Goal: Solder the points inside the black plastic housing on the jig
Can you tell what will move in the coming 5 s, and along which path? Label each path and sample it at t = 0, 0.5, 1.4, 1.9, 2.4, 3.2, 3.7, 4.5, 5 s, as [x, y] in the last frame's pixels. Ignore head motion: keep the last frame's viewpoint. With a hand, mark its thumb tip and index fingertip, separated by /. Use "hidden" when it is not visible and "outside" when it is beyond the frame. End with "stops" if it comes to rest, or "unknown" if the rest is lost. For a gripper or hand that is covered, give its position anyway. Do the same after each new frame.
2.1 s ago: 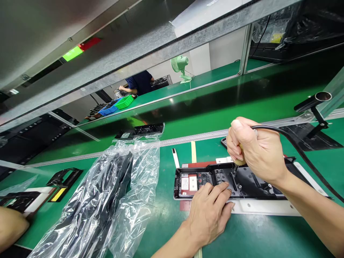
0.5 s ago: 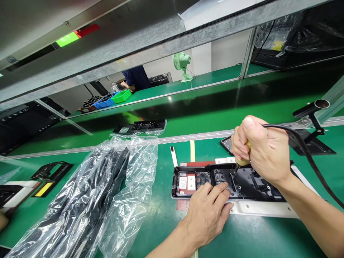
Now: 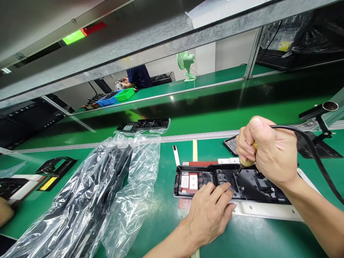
left hand: [233, 206]/[234, 192] [233, 205]/[234, 192] [232, 205]/[234, 192] [233, 206]/[234, 192] [233, 205]/[234, 192] [233, 206]/[235, 192] [239, 209]/[237, 185] [242, 209]/[238, 188] [242, 209]/[238, 188]

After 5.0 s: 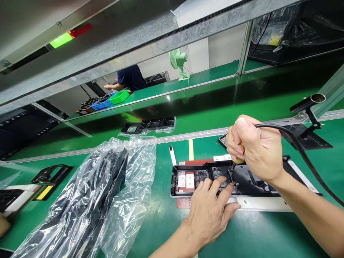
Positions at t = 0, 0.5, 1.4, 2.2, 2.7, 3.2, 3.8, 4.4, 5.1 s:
yellow-handled corded soldering iron: [241, 151] [241, 152] [237, 150] [248, 147] [249, 147] [248, 146] [239, 147] stops
right hand: [236, 119]/[243, 147] [235, 121]/[244, 145] [234, 117]/[241, 143] [234, 120]/[239, 142] [233, 121]/[238, 141] [239, 118]/[242, 145] [240, 114]/[244, 141] [241, 113]/[245, 140] [243, 111]/[245, 139]

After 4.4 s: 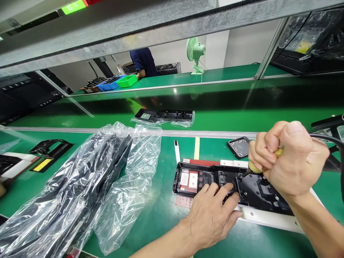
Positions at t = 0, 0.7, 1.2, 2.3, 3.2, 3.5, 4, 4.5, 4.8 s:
right hand: [285, 120]/[277, 151] [290, 118]/[276, 150] [290, 119]/[277, 150] [288, 119]/[275, 151] [286, 121]/[276, 153] [283, 123]/[277, 152] stops

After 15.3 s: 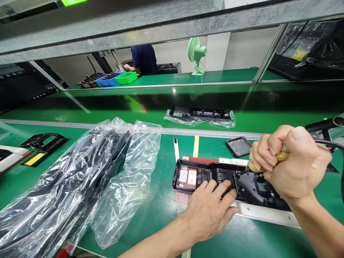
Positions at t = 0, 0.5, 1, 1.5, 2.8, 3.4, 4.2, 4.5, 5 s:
yellow-handled corded soldering iron: [270, 160] [275, 165] [275, 166] stops
right hand: [281, 129]/[280, 154] [295, 132]/[288, 160] [292, 135]/[290, 162] [293, 133]/[288, 161] [289, 135]/[291, 164] [294, 136]/[291, 164] [298, 138]/[294, 165] [297, 136]/[291, 164] [295, 135]/[291, 163]

